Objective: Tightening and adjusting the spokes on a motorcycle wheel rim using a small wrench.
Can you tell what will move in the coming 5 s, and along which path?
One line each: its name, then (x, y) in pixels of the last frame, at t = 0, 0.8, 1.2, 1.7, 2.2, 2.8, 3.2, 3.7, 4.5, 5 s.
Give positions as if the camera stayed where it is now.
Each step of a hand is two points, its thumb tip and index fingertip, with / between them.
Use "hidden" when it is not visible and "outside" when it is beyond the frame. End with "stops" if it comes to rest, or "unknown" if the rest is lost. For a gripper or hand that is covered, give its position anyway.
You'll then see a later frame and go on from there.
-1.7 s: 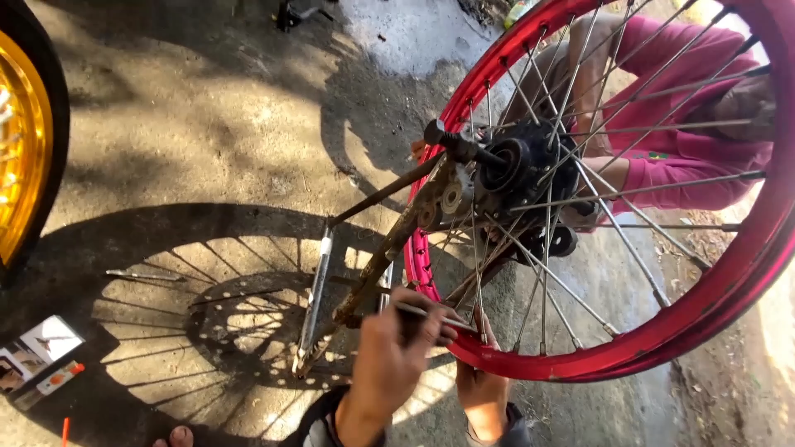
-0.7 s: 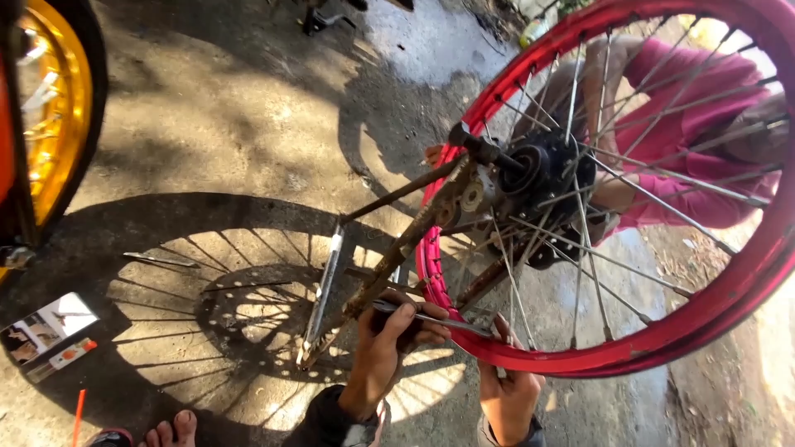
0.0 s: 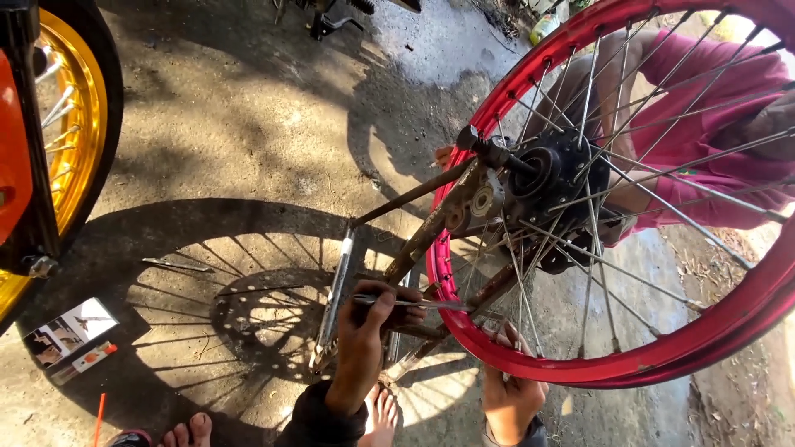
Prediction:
small metal spoke wrench: (416, 303) (453, 336) (468, 355) (442, 318) (419, 310) (426, 320) (450, 343) (429, 320) (417, 308) (442, 315)
left hand: (389, 301)/(395, 295) (466, 348)/(461, 334) (483, 376)/(482, 350) (416, 300)/(422, 299) (398, 303)/(405, 299) (391, 304)/(410, 303) (463, 350)/(463, 338) (402, 315)/(408, 312) (389, 301)/(396, 299) (410, 300)/(427, 302)
right hand: (484, 351)/(506, 330) (479, 354)/(504, 326) (476, 352)/(506, 318) (483, 357)/(508, 331) (483, 357)/(521, 319) (482, 362)/(530, 318) (478, 352)/(499, 321) (478, 347)/(494, 319) (481, 350)/(504, 325) (482, 354)/(505, 322)

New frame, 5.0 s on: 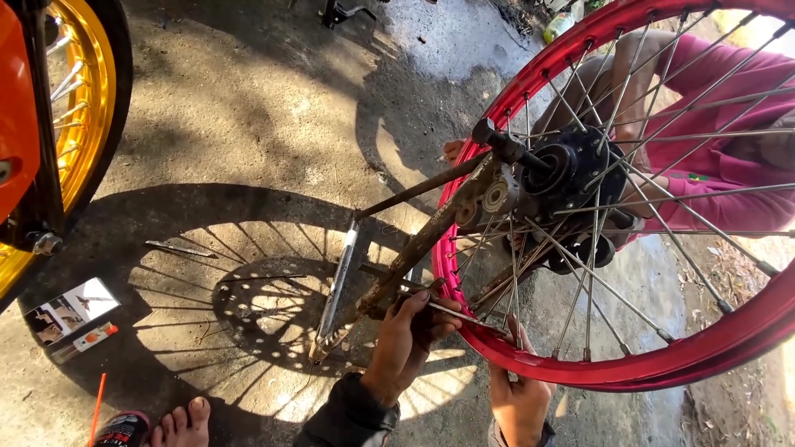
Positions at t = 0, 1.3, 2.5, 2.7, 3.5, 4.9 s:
left hand: (421, 295)/(438, 298) (460, 319)/(458, 310) (438, 318)/(435, 305) (416, 297)/(421, 293) (430, 295)/(436, 291) (468, 324)/(469, 316)
right hand: (490, 352)/(515, 322) (485, 354)/(502, 325) (496, 343)/(514, 322) (495, 346)/(513, 326) (497, 353)/(505, 344) (493, 353)/(526, 326)

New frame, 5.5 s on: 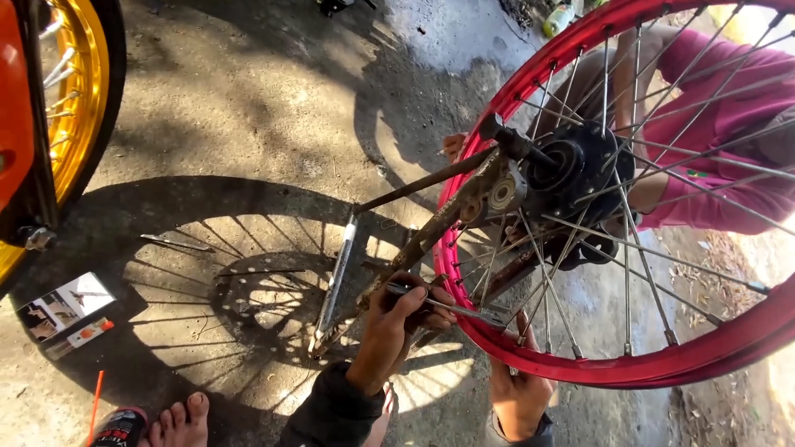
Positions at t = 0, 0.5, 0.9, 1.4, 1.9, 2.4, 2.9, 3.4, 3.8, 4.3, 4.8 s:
small metal spoke wrench: (447, 305) (439, 310) (443, 309) (449, 318) (431, 311) (444, 320) (443, 307) (449, 307) (467, 308) (443, 306) (447, 305)
red-rimmed spoked motorcycle wheel: (606, 178) (591, 177) (612, 186) (597, 181) (606, 179) (587, 177) (615, 172) (600, 176) (599, 165) (600, 177) (595, 165)
left hand: (418, 293)/(423, 289) (430, 297)/(436, 302) (409, 298)/(413, 298) (420, 304)/(437, 308) (403, 302)/(411, 305) (413, 308)/(428, 307) (418, 303)/(424, 292) (424, 292)/(436, 294) (481, 309)/(476, 289) (412, 296)/(419, 286) (422, 292)/(431, 284)
right hand: (493, 345)/(525, 315) (493, 353)/(506, 335) (483, 350)/(513, 319) (492, 360)/(512, 328) (496, 350)/(513, 320) (488, 352)/(504, 321) (498, 336)/(518, 311) (487, 349)/(509, 317) (477, 333)/(499, 296) (492, 351)/(517, 322) (494, 350)/(510, 328)

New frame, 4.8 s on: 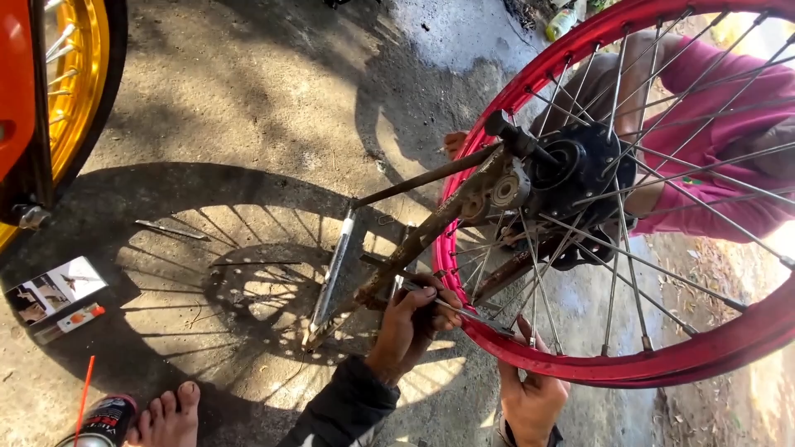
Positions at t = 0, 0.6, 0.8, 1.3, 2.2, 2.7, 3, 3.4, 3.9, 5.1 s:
small metal spoke wrench: (455, 307) (474, 332) (446, 301) (455, 306) (456, 309) (441, 297) (434, 302) (462, 319) (459, 316) (451, 315)
left hand: (430, 293)/(439, 285) (472, 337)/(475, 320) (422, 289)/(427, 282) (429, 285)/(436, 281) (434, 288)/(441, 282) (403, 285)/(409, 278) (405, 294)/(417, 290) (432, 303)/(449, 302) (435, 304)/(456, 303) (432, 307)/(425, 303)
right hand: (498, 354)/(515, 333) (489, 349)/(514, 320) (494, 353)/(502, 342) (493, 362)/(505, 349) (493, 357)/(498, 342) (494, 353)/(532, 323) (482, 336)/(505, 306) (509, 368)/(516, 353) (511, 361)/(525, 349) (503, 356)/(513, 347)

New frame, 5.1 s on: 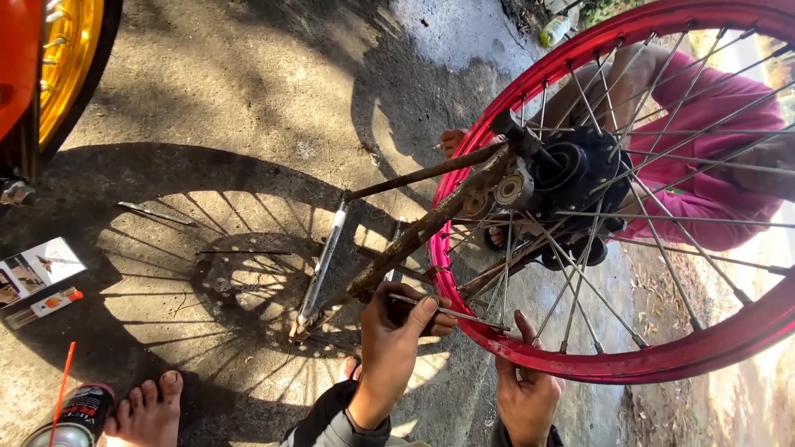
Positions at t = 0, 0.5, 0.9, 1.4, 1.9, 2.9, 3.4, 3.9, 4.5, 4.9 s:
small metal spoke wrench: (450, 312) (449, 309) (448, 317) (460, 324) (433, 297) (454, 302) (426, 289) (458, 313) (476, 339) (453, 304)
left hand: (431, 304)/(424, 300) (429, 299)/(425, 299) (445, 316)/(433, 306) (463, 326)/(451, 319) (421, 287)/(420, 287) (435, 287)/(433, 288) (399, 280)/(398, 272) (433, 300)/(430, 294) (479, 350)/(463, 337) (426, 290)/(426, 290)
right hand: (496, 353)/(506, 344) (496, 352)/(508, 332) (497, 354)/(504, 339) (501, 355)/(504, 345) (504, 356)/(518, 345) (485, 349)/(488, 329) (493, 357)/(516, 338) (490, 355)/(513, 327) (494, 352)/(514, 322) (500, 354)/(513, 342)

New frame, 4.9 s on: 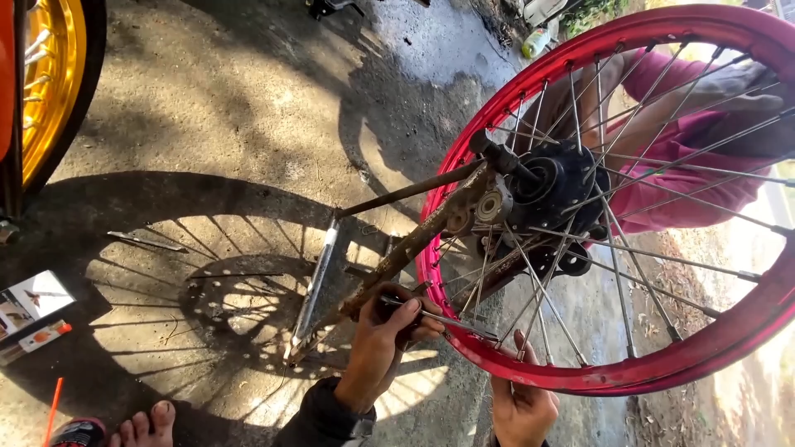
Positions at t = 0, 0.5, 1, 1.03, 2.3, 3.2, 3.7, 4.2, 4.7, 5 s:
small metal spoke wrench: (440, 318) (449, 321) (449, 317) (450, 319) (411, 313) (447, 340) (430, 331) (433, 333) (470, 347) (420, 321)
left hand: (413, 305)/(413, 305) (420, 303)/(423, 303) (429, 302)/(429, 298) (429, 301)/(430, 298) (383, 304)/(383, 297) (460, 345)/(456, 330) (398, 320)/(404, 316) (414, 326)/(413, 323) (483, 351)/(485, 331) (387, 311)/(391, 304)
right hand: (491, 366)/(503, 354) (499, 371)/(515, 355) (494, 370)/(501, 374) (494, 370)/(500, 374) (481, 368)/(526, 317) (473, 367)/(493, 328) (476, 360)/(490, 327) (479, 367)/(494, 327) stops

